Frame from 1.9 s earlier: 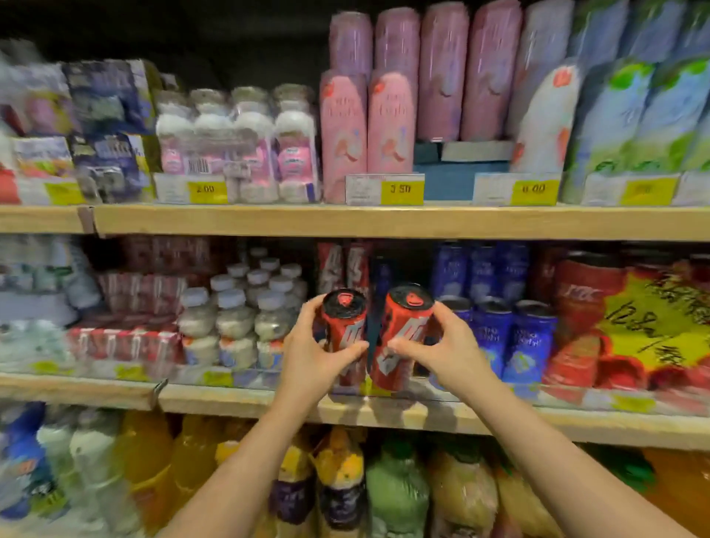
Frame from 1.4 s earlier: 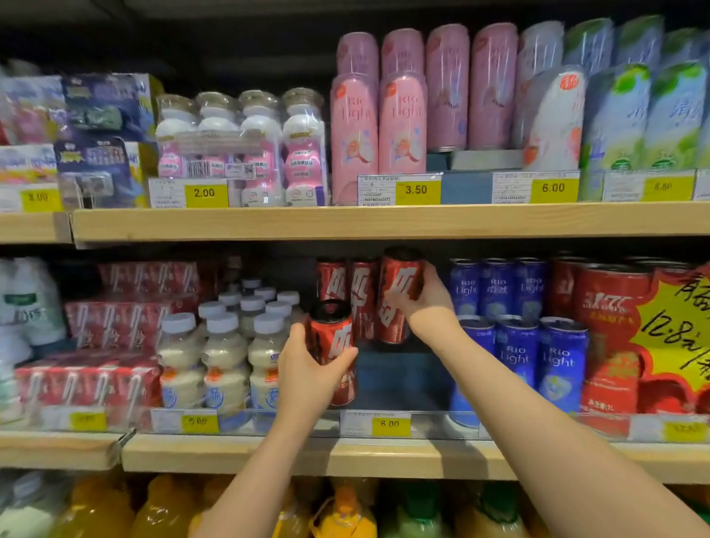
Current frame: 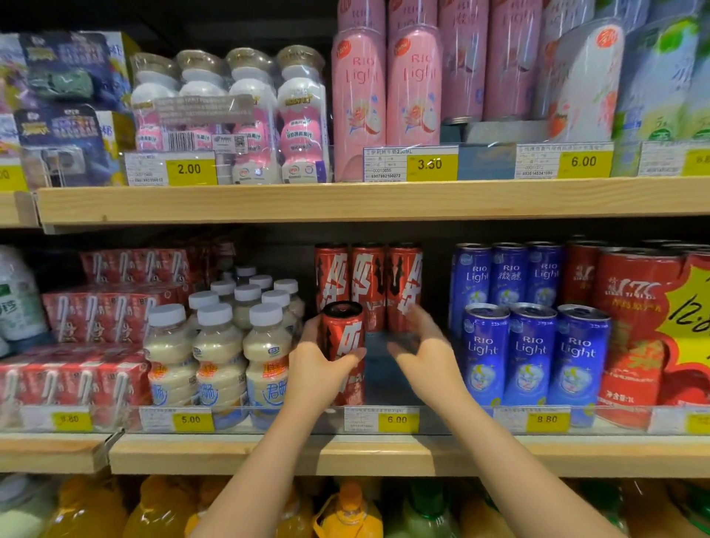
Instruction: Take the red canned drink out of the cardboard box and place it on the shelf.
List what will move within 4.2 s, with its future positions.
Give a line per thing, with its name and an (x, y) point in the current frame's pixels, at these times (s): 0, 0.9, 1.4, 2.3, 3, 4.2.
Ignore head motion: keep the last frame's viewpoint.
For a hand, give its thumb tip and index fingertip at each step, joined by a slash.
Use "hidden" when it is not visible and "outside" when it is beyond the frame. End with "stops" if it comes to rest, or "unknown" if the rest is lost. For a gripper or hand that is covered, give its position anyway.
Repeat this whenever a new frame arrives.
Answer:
red drink can: (344, 353) (320, 362) (317, 371) stops
red drink can: hidden hidden hidden outside outside (259, 380)
red drink can: hidden hidden hidden outside outside (385, 344)
left hand: (364, 347)/(331, 315) (279, 344)/(268, 311) (431, 416)/(427, 371) outside outside (281, 377)/(265, 340)
right hand: (386, 343)/(398, 297) (313, 373)/(324, 339) (492, 453)/(487, 393) outside outside (375, 336)/(390, 301)

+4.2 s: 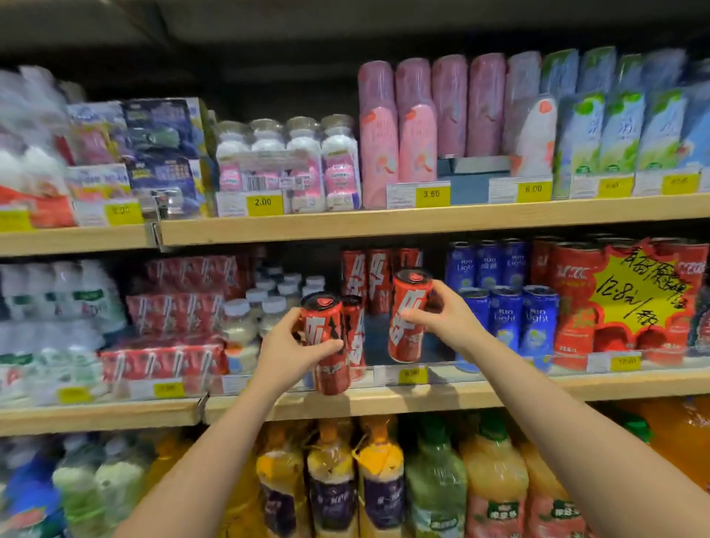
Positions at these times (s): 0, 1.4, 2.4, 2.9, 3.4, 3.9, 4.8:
red drink can: (326, 344) (429, 308) (411, 330) stops
red drink can: (408, 316) (390, 353) (379, 332) stops
left hand: (341, 341)/(326, 318) (447, 301)/(409, 280) (384, 317)/(377, 293) (390, 317)/(382, 284) (527, 406)/(518, 378) outside/(651, 526) outside
right hand: (400, 312)/(408, 288) (452, 347)/(453, 315) (399, 358)/(412, 338) (402, 356)/(411, 336) (578, 416)/(573, 384) outside outside

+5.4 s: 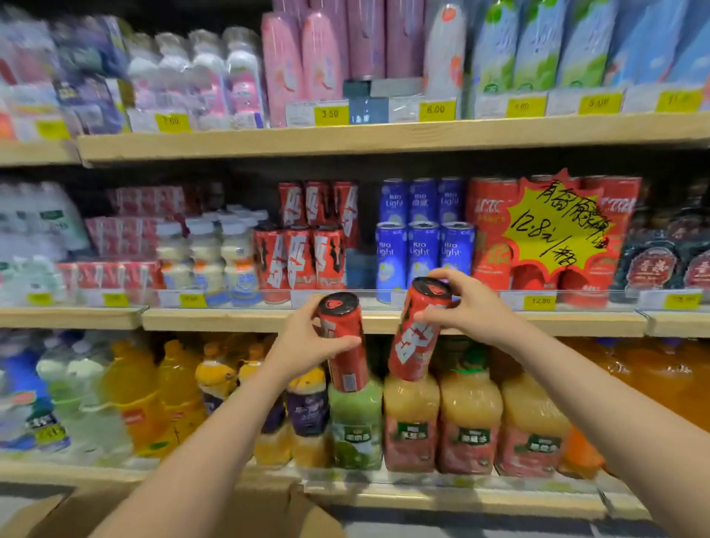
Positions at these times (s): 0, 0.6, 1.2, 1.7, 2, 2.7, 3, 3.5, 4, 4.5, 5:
red drink can: (344, 342) (273, 253) (290, 263) (319, 250) (357, 198) stops
red drink can: (417, 329) (361, 231) (361, 265) (352, 260) stops
left hand: (357, 343)/(346, 306) (290, 253)/(278, 219) (306, 259)/(294, 226) (328, 237)/(316, 217) (300, 185)/(307, 187) (335, 206)/(342, 174) (341, 198)/(342, 175) (346, 202)/(342, 176) (342, 202)/(344, 176) (296, 204)/(286, 178) (323, 194)/(325, 167)
right hand: (415, 320)/(420, 286) (348, 227)/(361, 191) (346, 242)/(358, 215) (309, 273)/(326, 239) (349, 229)/(357, 198) (353, 202)/(370, 168) (347, 207)/(365, 176) (340, 207)/(358, 175) (347, 203)/(355, 163) (348, 209)/(354, 173) (349, 200)/(356, 166)

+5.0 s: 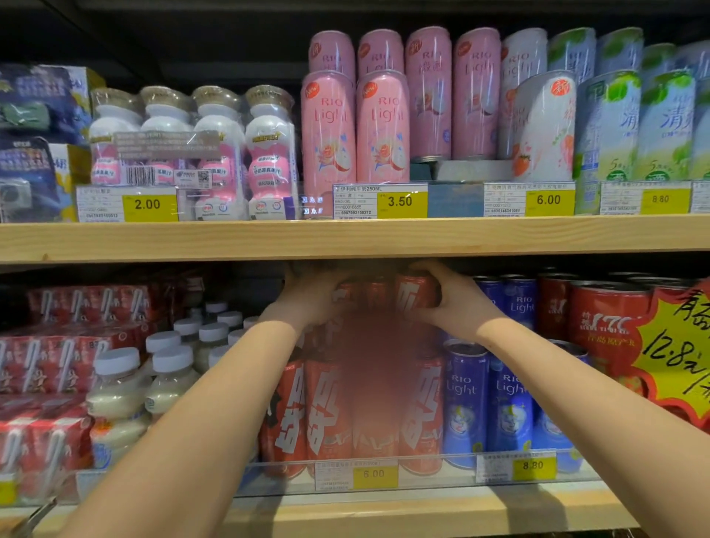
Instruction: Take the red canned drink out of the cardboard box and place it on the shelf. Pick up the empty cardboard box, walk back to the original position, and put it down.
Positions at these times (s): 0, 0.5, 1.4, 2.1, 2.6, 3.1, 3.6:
red drink can: (422, 413) (422, 413) (422, 413) (421, 410) (423, 398) stops
left hand: (357, 298)/(357, 262) (386, 305)/(383, 260) (382, 306)/(379, 269) (390, 390)/(379, 336) (372, 357)/(360, 323) outside unknown
right hand: (403, 312)/(406, 264) (407, 309)/(410, 262) (407, 309)/(400, 275) (412, 381)/(413, 335) (422, 371)/(424, 322) outside outside

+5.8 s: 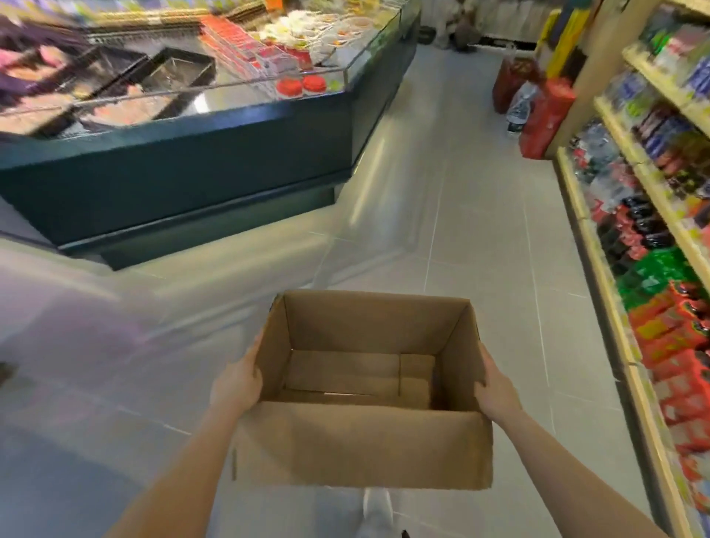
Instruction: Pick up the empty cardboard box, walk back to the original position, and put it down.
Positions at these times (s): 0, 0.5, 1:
open brown cardboard box: (368, 386) (292, 272) (219, 228)
left hand: (252, 364)/(256, 326) (196, 268)/(191, 246) (143, 218)/(141, 209)
right hand: (477, 379)/(477, 338) (372, 247)/(366, 221) (281, 206)/(280, 189)

